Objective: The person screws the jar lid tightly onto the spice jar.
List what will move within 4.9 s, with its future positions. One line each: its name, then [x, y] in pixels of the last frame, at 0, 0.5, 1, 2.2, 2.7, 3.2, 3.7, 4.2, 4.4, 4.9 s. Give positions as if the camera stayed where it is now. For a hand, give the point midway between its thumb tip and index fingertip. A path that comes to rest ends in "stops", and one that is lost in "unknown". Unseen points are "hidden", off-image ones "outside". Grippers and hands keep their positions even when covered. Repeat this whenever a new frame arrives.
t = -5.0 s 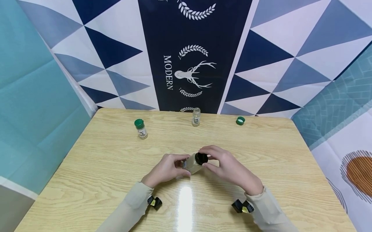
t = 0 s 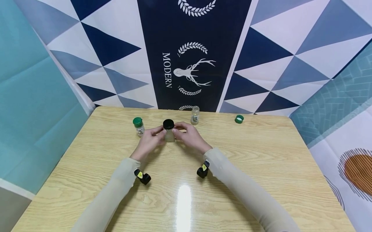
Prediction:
spice jar with black lid: [169, 131] [168, 127] [167, 124] stops
small clear labeled spice jar: [195, 115] [195, 115] [195, 115] [195, 115] [195, 115] [195, 115] [195, 115] [195, 116] [195, 117] [196, 127]
left hand: [171, 128] [169, 124] [169, 121] [167, 125] [168, 135] [184, 137] [185, 128] stops
right hand: [179, 128] [178, 124] [177, 121] [180, 122] [201, 127] [210, 115] [203, 109] [201, 112] [202, 114] [202, 124]

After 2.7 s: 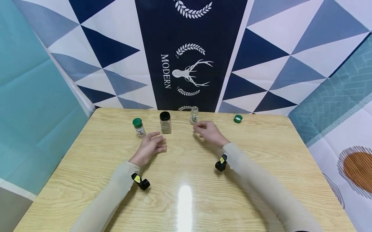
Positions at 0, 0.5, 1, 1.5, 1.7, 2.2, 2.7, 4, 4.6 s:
small clear labeled spice jar: [194, 115] [194, 115] [194, 115] [194, 116] [194, 117] [195, 127] [193, 137] [191, 143] [191, 144]
left hand: [167, 135] [183, 137] [184, 128] [184, 130] [185, 130] [184, 128] [190, 133] [197, 145] [198, 145]
right hand: [199, 127] [209, 115] [201, 110] [200, 112] [200, 114] [201, 124] [200, 134] [200, 137] [220, 113]

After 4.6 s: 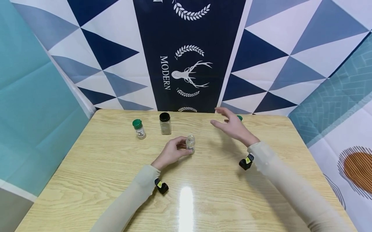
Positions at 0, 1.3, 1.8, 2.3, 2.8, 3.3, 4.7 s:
small clear labeled spice jar: [190, 144] [190, 144] [190, 145] [191, 146] [189, 148] [188, 150] [187, 152]
green jar lid: [240, 118] [237, 118] [236, 120] [235, 123] [228, 126] [221, 134] [209, 143]
left hand: [198, 146] [198, 147] [198, 148] [198, 149] [197, 150] [196, 152] [195, 154]
right hand: [219, 114] [242, 114] [241, 119] [238, 122] [232, 125] [226, 134] [214, 143]

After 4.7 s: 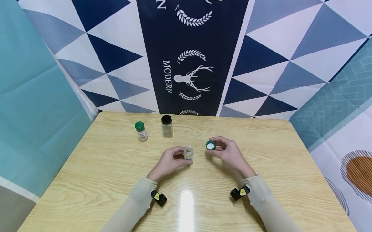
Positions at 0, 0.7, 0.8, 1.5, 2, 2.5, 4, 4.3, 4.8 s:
green jar lid: [210, 146] [208, 150] [207, 150] [204, 153] [203, 155] [204, 152] [199, 154] stops
right hand: [215, 146] [212, 149] [211, 150] [208, 154] [206, 155] stops

